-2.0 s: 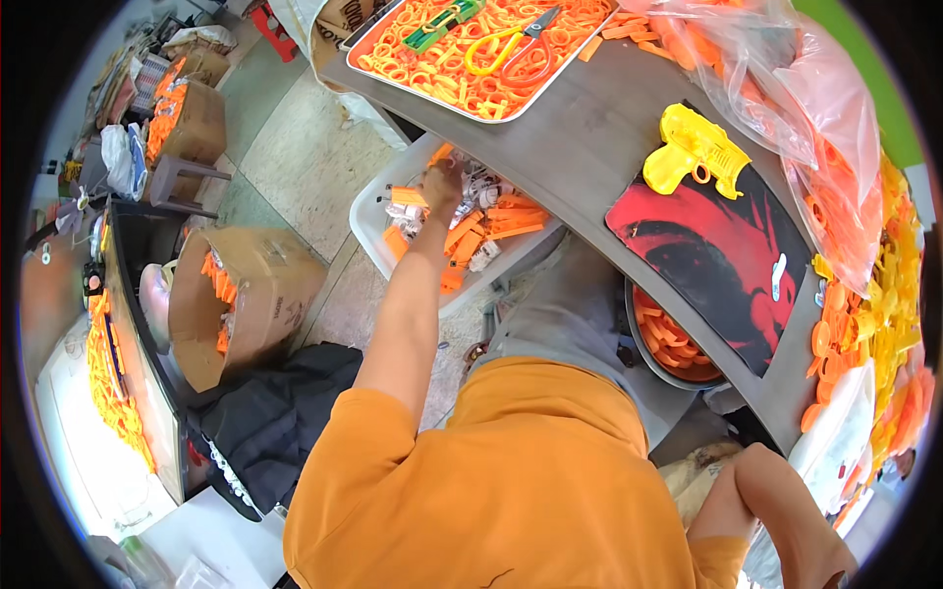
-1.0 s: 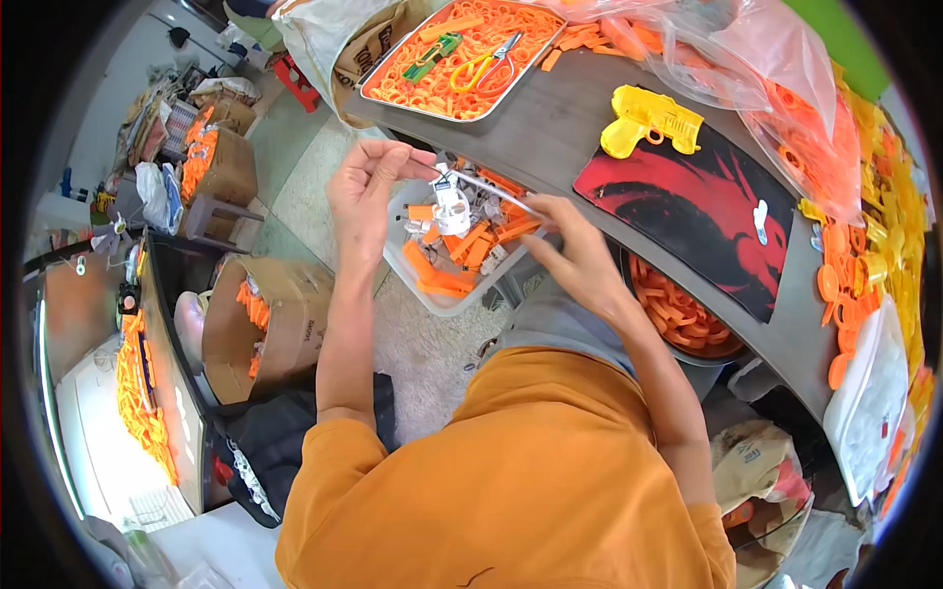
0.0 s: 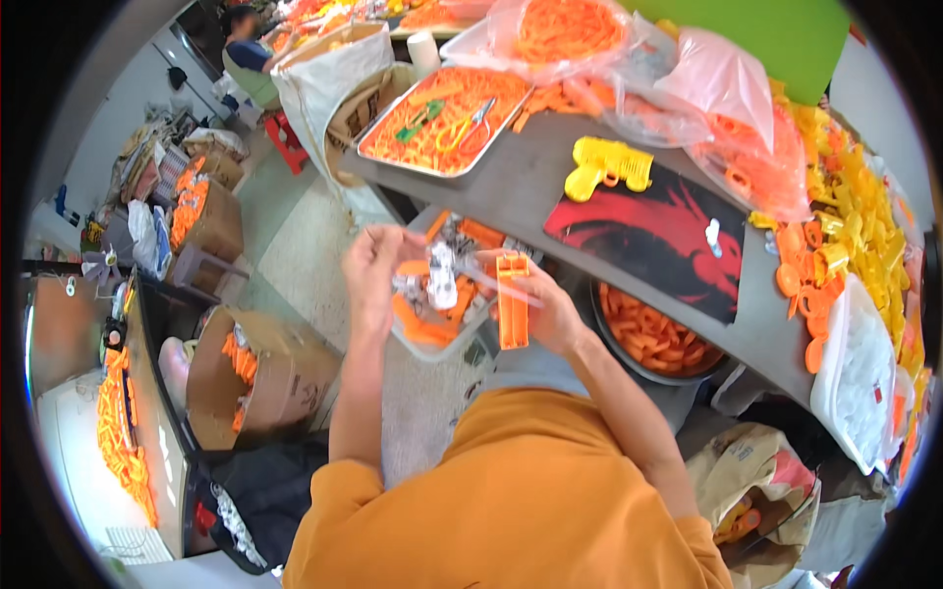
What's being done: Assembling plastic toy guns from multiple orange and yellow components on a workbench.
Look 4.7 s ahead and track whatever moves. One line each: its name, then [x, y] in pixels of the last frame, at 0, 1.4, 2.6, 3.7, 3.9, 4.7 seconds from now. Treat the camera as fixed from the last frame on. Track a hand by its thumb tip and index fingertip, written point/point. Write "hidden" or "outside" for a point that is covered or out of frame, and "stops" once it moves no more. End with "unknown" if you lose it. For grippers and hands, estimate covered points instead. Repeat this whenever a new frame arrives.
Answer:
white motor unit with tube: [442, 277] [586, 143] [450, 75] [506, 384] [508, 368] [320, 395]
orange battery holder: [513, 302] [643, 156] [582, 289] [463, 370] [476, 370] [321, 417]
orange battery holder: hidden hidden [552, 339] [468, 403] [478, 389] hidden
left hand: [393, 229]/[400, 234] [444, 63]/[439, 58] [424, 80]/[460, 65] [446, 383]/[480, 360] [452, 360]/[482, 344] [294, 408]/[306, 393]
right hand: [517, 277]/[484, 257] [665, 136]/[639, 129] [592, 232]/[534, 220] [432, 342]/[432, 349] [441, 347]/[445, 346] [425, 336]/[420, 332]

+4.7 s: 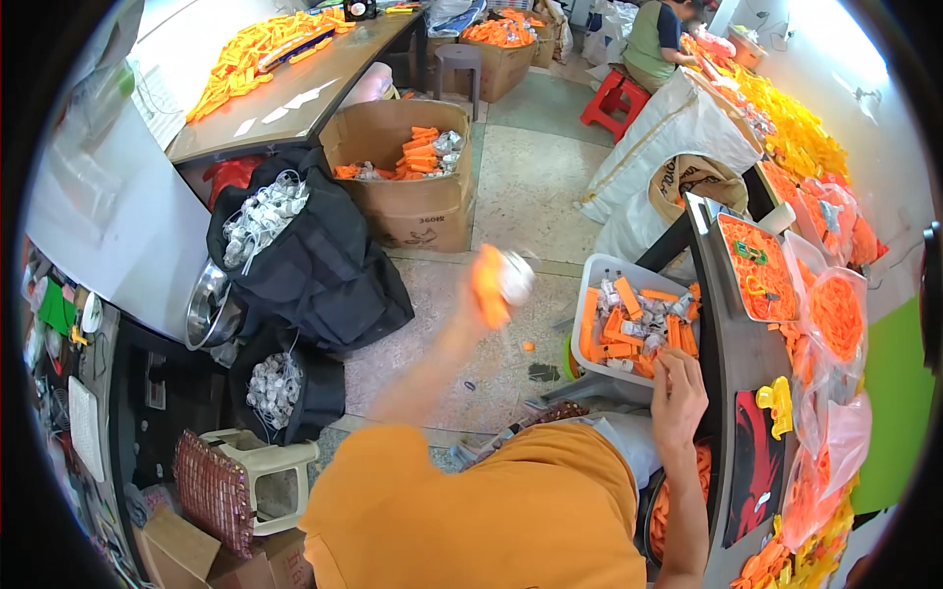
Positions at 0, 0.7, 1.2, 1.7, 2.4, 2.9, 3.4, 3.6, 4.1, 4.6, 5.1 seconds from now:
yellow toy gun shell: [776, 403] [776, 403] [776, 403] [776, 403] [776, 403] [776, 403] [776, 403] [776, 403] [775, 411] [770, 441] [769, 449]
white motor unit with tube: hidden hidden hidden hidden hidden [754, 330] [797, 432] [786, 474] [824, 534] [791, 485] [784, 482]
orange battery holder: hidden hidden hidden hidden hidden [775, 387] [811, 413] [806, 458] [783, 544] [777, 537] [771, 530]
left hand: [482, 253]/[506, 261] [446, 245]/[445, 236] [624, 335]/[629, 331] [610, 367]/[616, 357] [623, 343]/[623, 328] [744, 321]/[752, 310] [769, 429]/[796, 433] [755, 466]/[771, 485] [757, 415]/[775, 401] [749, 440]/[771, 434] [747, 466]/[763, 453]
right hand: [661, 365]/[664, 359] [665, 417]/[668, 414] [669, 465]/[668, 464] [675, 455]/[672, 453] [686, 455]/[679, 451] [734, 406]/[737, 398] [781, 432]/[767, 419] [776, 443]/[765, 438] [819, 561]/[808, 557] [770, 471]/[762, 473] [766, 468]/[761, 475]

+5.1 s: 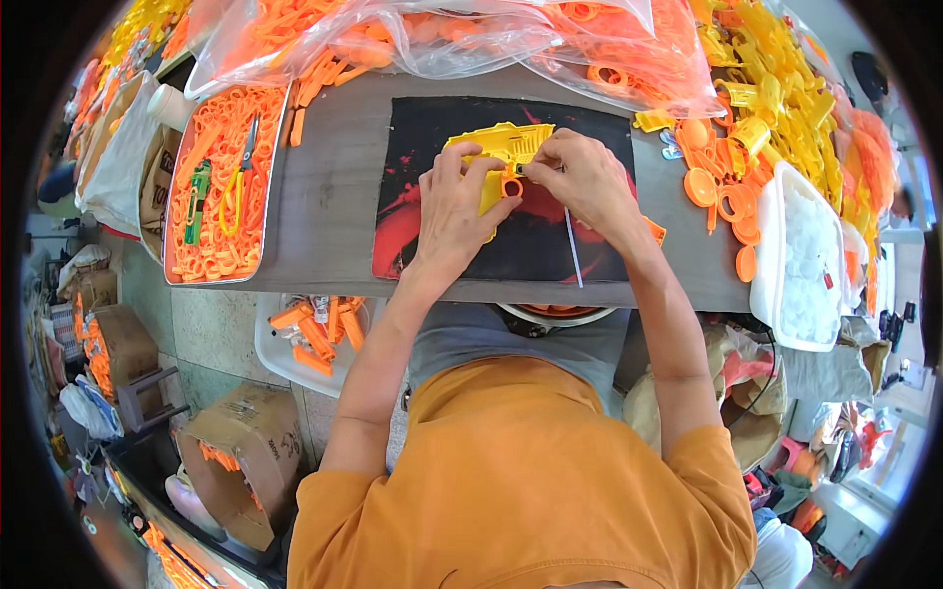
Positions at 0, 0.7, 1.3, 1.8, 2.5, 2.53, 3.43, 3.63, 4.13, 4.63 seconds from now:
yellow toy gun shell: [498, 149] [503, 150] [502, 151] [501, 151] [515, 144] [517, 144] [509, 136] [513, 135] [512, 134] [500, 133]
white motor unit with tube: [560, 211] [546, 211] [538, 211] [536, 214] [516, 205] [516, 205] [516, 205] [516, 191] [505, 194] [539, 172]
orange battery holder: [651, 230] [620, 223] [620, 223] [620, 223] [610, 216] [609, 218] [471, 148] [480, 148] [479, 145] [469, 147]
left hand: [513, 202]/[498, 167] [522, 204]/[509, 168] [521, 203]/[511, 170] [521, 204]/[511, 170] [503, 157]/[489, 151] [504, 156]/[490, 151] [490, 150]/[475, 127] [485, 138]/[466, 108] [479, 167]/[467, 128] [473, 166]/[462, 131]
right hand: [529, 167]/[541, 164] [536, 164]/[544, 160] [526, 164]/[541, 150] [526, 166]/[551, 160] [622, 217]/[634, 185] [621, 219]/[634, 189] [542, 217]/[548, 192] [522, 199]/[554, 182] [500, 192]/[538, 188] [542, 141]/[548, 117]

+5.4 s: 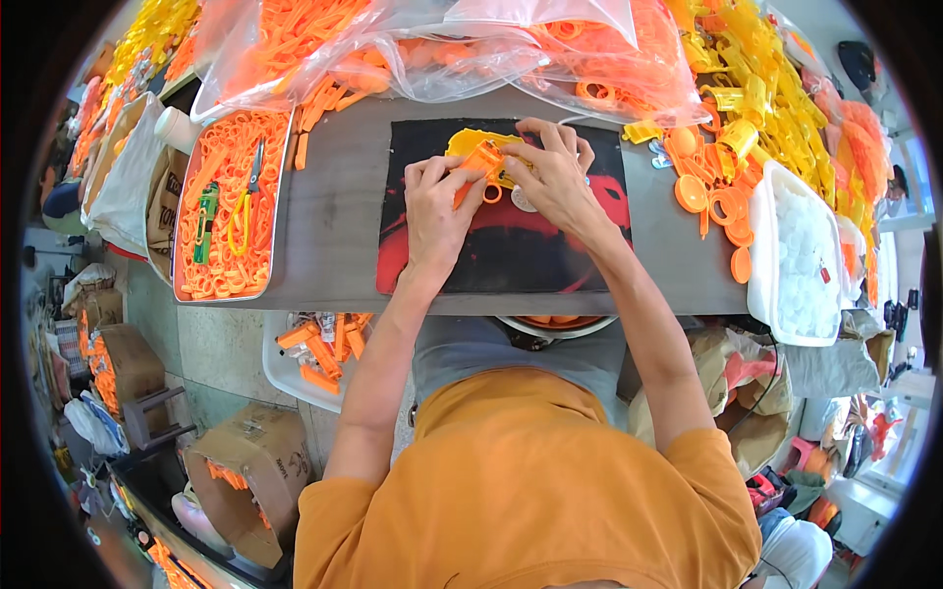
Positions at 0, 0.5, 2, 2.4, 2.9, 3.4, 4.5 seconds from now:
yellow toy gun shell: [489, 150] [485, 150] [503, 187] [507, 182] [512, 194] [512, 194] [500, 183]
white motor unit with tube: [528, 196] [528, 196] hidden [529, 185] [537, 161] [496, 153] [501, 148]
orange battery holder: [476, 166] [473, 168] hidden hidden hidden [444, 237] [444, 237]
left hand: [481, 185]/[476, 171] [477, 187]/[476, 172] [502, 201]/[498, 179] [499, 196]/[495, 183] [520, 179]/[525, 134] [492, 182]/[489, 141] [499, 173]/[491, 131]
right hand: [510, 163]/[506, 149] [502, 157]/[502, 149] [543, 227]/[519, 205] [546, 157]/[552, 162] [545, 136]/[554, 140] [546, 174]/[553, 168] [505, 192]/[509, 181]

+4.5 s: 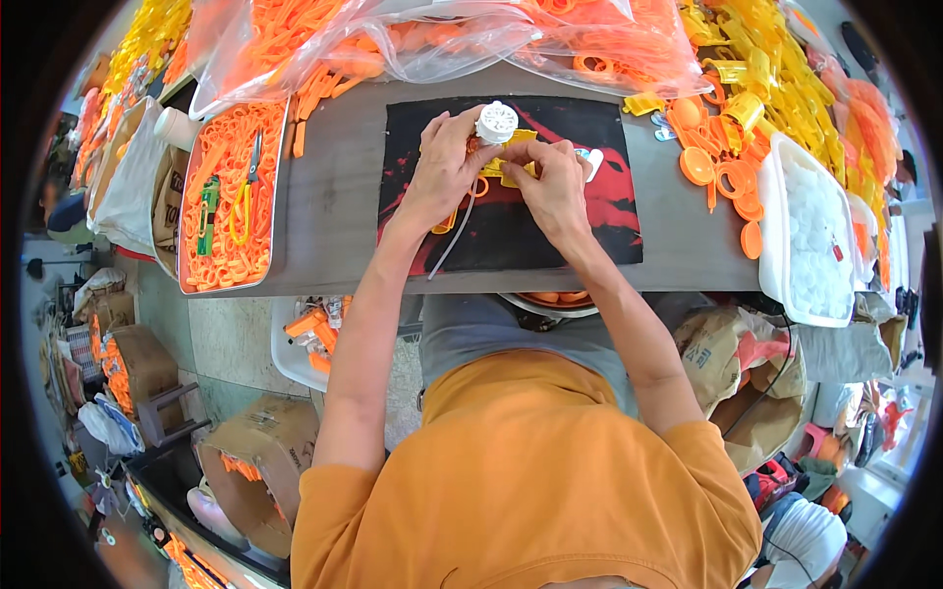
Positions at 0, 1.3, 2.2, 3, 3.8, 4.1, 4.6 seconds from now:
yellow toy gun shell: [498, 159] [483, 153] [501, 170] [466, 163] [496, 170] [494, 164] [495, 157]
white motor unit with tube: [497, 124] [503, 128] [507, 159] [497, 162] [501, 164] [499, 161] [504, 147]
orange battery holder: [445, 218] [436, 203] [462, 199] [454, 185] hidden hidden [457, 168]
left hand: [497, 150]/[487, 109] [480, 145]/[497, 104] [474, 141]/[485, 122] [484, 207]/[494, 179] [471, 187]/[482, 163] [471, 181]/[480, 159] [468, 159]/[470, 134]
right hand: [505, 170]/[509, 158] [499, 170]/[525, 92] [521, 204]/[516, 151] [507, 182]/[514, 158] [713, 160]/[713, 159] [699, 156]/[703, 153] [594, 177]/[590, 171]

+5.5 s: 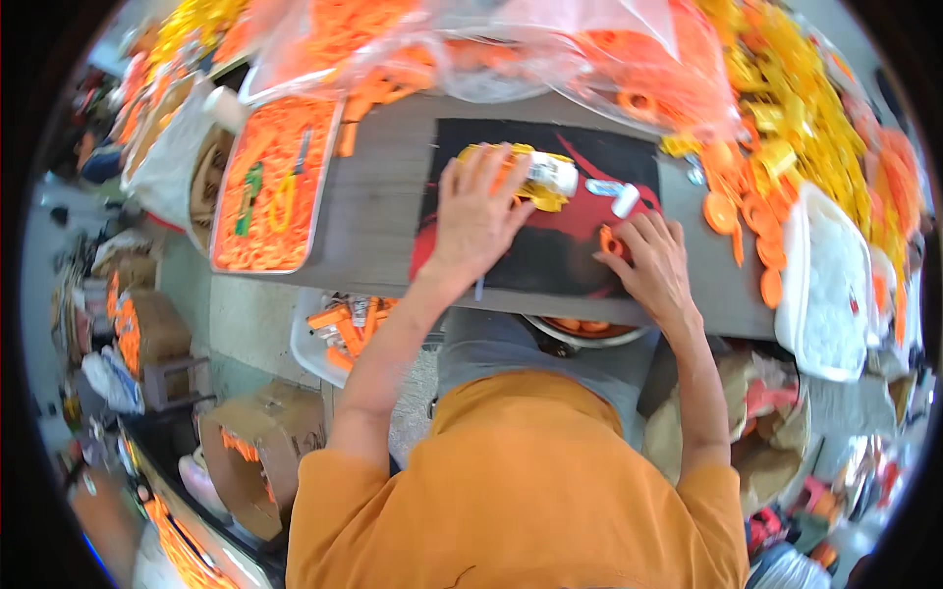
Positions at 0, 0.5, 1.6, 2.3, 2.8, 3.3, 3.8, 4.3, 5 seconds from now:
yellow toy gun shell: [523, 180] [393, 119] stops
white motor unit with tube: [548, 174] [398, 106] [415, 98] stops
orange battery holder: [498, 171] hidden [367, 133] stops
orange ring trigger: [611, 244] [640, 223] [688, 231] hidden hidden hidden hidden hidden hidden
yellow toy gun shell: hidden hidden [814, 143] [623, 153] [549, 177] [563, 179] [553, 178] [553, 176] [541, 200]
left hand: [527, 208]/[523, 159] [375, 134]/[371, 100] [495, 251]/[495, 220] [634, 331]/[648, 278] [342, 351]/[337, 334] [389, 261]/[385, 253] [326, 314]/[329, 305] [364, 334]/[353, 312] [278, 333]/[272, 308]
right hand: [607, 257]/[617, 241] [624, 229]/[650, 220] [845, 168]/[846, 164] [684, 176]/[670, 159] [568, 209]/[563, 180] [597, 208]/[590, 192] [587, 205]/[580, 192] [586, 202]/[580, 189] [425, 337]/[410, 329]

